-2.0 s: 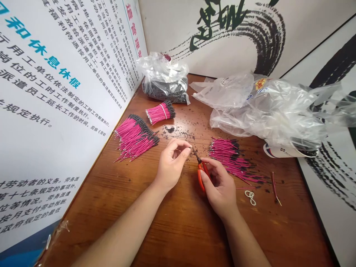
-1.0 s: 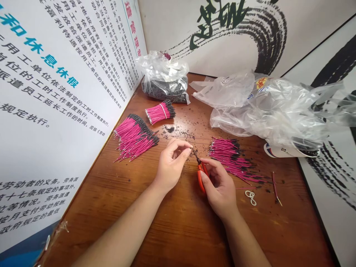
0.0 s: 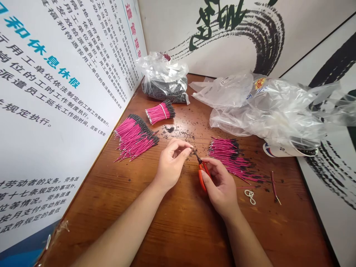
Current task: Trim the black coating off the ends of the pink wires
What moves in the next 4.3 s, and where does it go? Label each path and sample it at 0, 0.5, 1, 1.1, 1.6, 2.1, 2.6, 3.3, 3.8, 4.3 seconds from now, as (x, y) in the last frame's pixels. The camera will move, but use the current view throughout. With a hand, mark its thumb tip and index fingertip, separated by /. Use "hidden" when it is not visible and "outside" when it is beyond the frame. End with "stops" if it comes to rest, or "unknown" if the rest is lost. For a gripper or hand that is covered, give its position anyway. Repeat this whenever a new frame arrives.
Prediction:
pink wire with black tip: (191, 149) (191, 149) (192, 149) (192, 148) (183, 146) (178, 148) (183, 152) (190, 159) (192, 162) (191, 162)
left hand: (189, 148)/(193, 150) (189, 148)/(193, 150) (190, 148)/(193, 150) (189, 147)/(192, 149) (185, 143)/(182, 145) (181, 142)/(180, 139) (185, 146)/(181, 142) (193, 154)/(188, 150) (197, 161)/(190, 157) (196, 159)/(191, 154)

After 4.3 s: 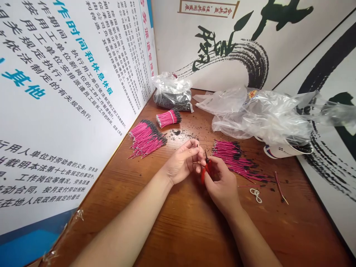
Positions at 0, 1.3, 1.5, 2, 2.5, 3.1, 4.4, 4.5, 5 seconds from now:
orange-handled scissors: (206, 167) (207, 166) (209, 164) (213, 163) (262, 182) (251, 180) (203, 156) (201, 153) (199, 154)
pink wire with black tip: (198, 154) (202, 149) (192, 146) (180, 152) hidden hidden (187, 142) (186, 142) (185, 140)
left hand: (202, 150)/(197, 147) (207, 151)/(201, 152) (190, 148)/(189, 150) (175, 153)/(179, 154) (172, 152)/(175, 155) (174, 154)/(178, 157) (188, 143)/(184, 149) (187, 142)/(184, 147) (185, 142)/(186, 143)
right hand: (204, 170)/(202, 161) (203, 170)/(203, 163) (204, 168)/(205, 160) (210, 166)/(211, 159) (256, 188)/(256, 178) (249, 182)/(246, 174) (202, 159)/(205, 149) (201, 158)/(204, 148) (199, 159)/(198, 150)

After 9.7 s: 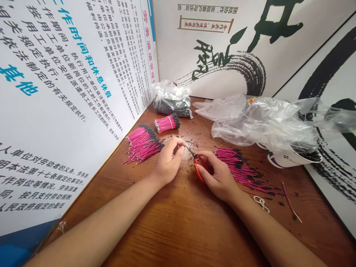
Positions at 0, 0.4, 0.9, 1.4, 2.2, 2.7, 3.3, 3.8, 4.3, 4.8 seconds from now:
orange-handled scissors: (198, 161) (198, 161) (199, 160) (200, 161) (210, 180) (182, 217) (216, 161) (205, 155) (202, 157) (202, 157)
pink wire with black tip: (184, 145) (184, 145) (184, 145) (185, 144) hidden hidden hidden (193, 143) (191, 142) (190, 141)
right hand: (197, 165)/(194, 157) (197, 165)/(194, 158) (198, 164)/(196, 156) (199, 165)/(196, 158) (206, 187)/(202, 173) (183, 224)/(178, 211) (214, 166)/(213, 155) (204, 158)/(200, 147) (202, 161)/(199, 151) (202, 160)/(198, 151)

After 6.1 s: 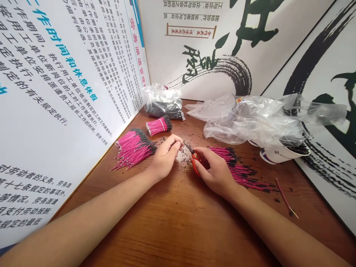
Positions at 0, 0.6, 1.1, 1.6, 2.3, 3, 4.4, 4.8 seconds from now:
orange-handled scissors: (195, 156) (194, 157) (194, 157) (196, 155) (194, 209) (198, 185) (201, 157) (201, 154)
left hand: (181, 143)/(182, 147) (180, 142)/(182, 148) (180, 142)/(181, 149) (183, 144)/(183, 150) (216, 149)/(217, 148) (187, 148)/(186, 155) (200, 160)/(199, 159) (187, 144)/(191, 144)
right hand: (195, 160)/(190, 153) (195, 161)/(190, 152) (195, 161)/(189, 152) (195, 159)/(192, 151) (197, 220)/(183, 196) (194, 190)/(187, 174) (199, 160)/(202, 146) (198, 157)/(198, 144)

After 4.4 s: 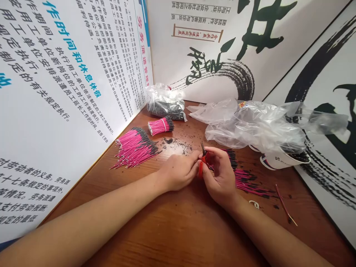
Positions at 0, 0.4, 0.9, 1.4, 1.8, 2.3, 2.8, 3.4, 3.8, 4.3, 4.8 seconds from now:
left hand: (201, 163)/(200, 162) (189, 146)/(193, 147) (185, 143)/(189, 145) (185, 144)/(187, 148) (185, 144)/(187, 147) (185, 144)/(187, 147) (185, 145)/(188, 147) (185, 144)/(187, 148) (184, 144)/(187, 149) (184, 145)/(186, 149) (183, 144)/(185, 151)
right hand: (201, 163)/(205, 149) (200, 159)/(201, 147) (198, 162)/(194, 152) (197, 162)/(193, 153) stops

